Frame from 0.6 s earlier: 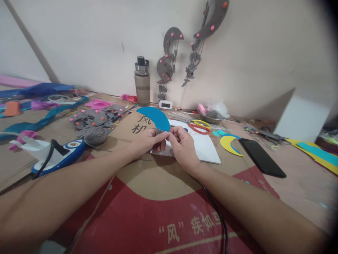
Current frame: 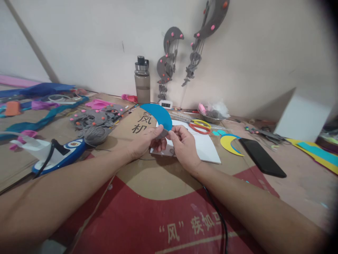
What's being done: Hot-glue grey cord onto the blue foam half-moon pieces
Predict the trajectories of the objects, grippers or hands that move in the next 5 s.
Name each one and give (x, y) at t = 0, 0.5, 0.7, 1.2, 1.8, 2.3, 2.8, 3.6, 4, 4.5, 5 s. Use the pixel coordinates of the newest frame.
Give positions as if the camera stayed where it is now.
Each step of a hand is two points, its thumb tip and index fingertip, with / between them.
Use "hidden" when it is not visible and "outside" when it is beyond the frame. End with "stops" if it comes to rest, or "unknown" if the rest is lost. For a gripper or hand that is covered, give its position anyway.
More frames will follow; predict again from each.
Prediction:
left hand: (163, 127)/(166, 144) (162, 125)/(166, 144) (164, 128)/(166, 145) (161, 124)/(165, 145) (167, 131)/(166, 145) stops

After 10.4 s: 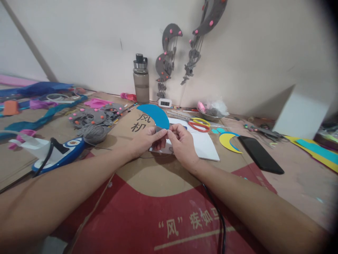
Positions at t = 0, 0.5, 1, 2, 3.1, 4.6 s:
blue foam crescent with grey cord: (156, 114) (156, 114) (156, 114) (159, 112) (161, 112) (177, 122)
left hand: (167, 130)/(164, 145) (167, 130)/(164, 145) (167, 130)/(164, 145) (167, 130)/(164, 141) (165, 127)/(164, 133) (162, 127)/(160, 125)
right hand: (167, 131)/(169, 134) (168, 131)/(168, 134) (168, 131)/(169, 134) (169, 130)/(170, 133) (169, 129)/(170, 131) (166, 133)/(161, 128)

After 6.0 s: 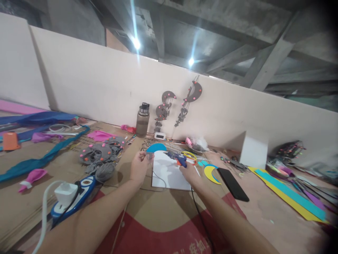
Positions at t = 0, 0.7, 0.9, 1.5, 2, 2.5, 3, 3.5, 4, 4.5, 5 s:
blue foam crescent with grey cord: (157, 147) (158, 148) (158, 149) (162, 152) (162, 152) (162, 152) (160, 150) (158, 148) (161, 151) (161, 151) (159, 149)
dark blue hot glue gun: (173, 161) (178, 151) (170, 160) stops
left hand: (150, 155)/(147, 154) (152, 154)/(149, 155) (153, 155)/(150, 156) (157, 156)/(153, 158) (156, 157)/(153, 158) (157, 157)/(154, 158) (155, 154)/(152, 156) (153, 154)/(151, 154) (156, 155)/(153, 157) (156, 156)/(153, 157) (154, 154)/(151, 155)

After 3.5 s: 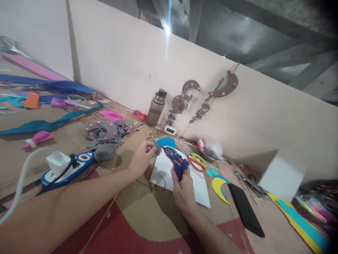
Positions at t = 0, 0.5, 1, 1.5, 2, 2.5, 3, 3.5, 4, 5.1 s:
blue foam crescent with grey cord: (166, 142) (168, 145) (168, 146) (166, 142) (160, 137) (169, 140) (179, 154) (176, 154) (180, 155) (181, 154)
dark blue hot glue gun: (177, 160) (176, 162) (176, 163) (177, 161) (179, 159) (179, 163) (188, 168) (188, 168) hidden hidden
left hand: (159, 146)/(156, 146) (162, 149)/(158, 150) (162, 149)/(158, 150) (160, 147)/(157, 147) (153, 142)/(149, 142) (159, 144)/(157, 143) (165, 159)/(170, 154) (165, 157)/(168, 153) (169, 158)/(168, 154) (171, 156)/(168, 155)
right hand: (174, 169)/(174, 163) (172, 171)/(172, 164) (172, 171)/(172, 164) (173, 170)/(173, 163) (176, 166)/(177, 164) (181, 166)/(185, 170) (169, 165)/(172, 164) (173, 163)/(171, 167) (176, 162)/(173, 164) unknown

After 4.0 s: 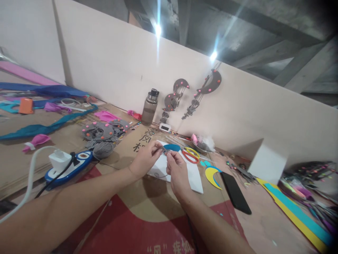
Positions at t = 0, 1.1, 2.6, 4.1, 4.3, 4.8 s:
blue foam crescent with grey cord: (172, 147) (173, 146) (177, 151) (175, 152) (170, 149) (161, 141)
left hand: (162, 151)/(162, 148) (164, 148)/(162, 149) (163, 149)/(163, 150) (168, 159)/(166, 152) (170, 162)/(169, 157) (167, 154)/(165, 154)

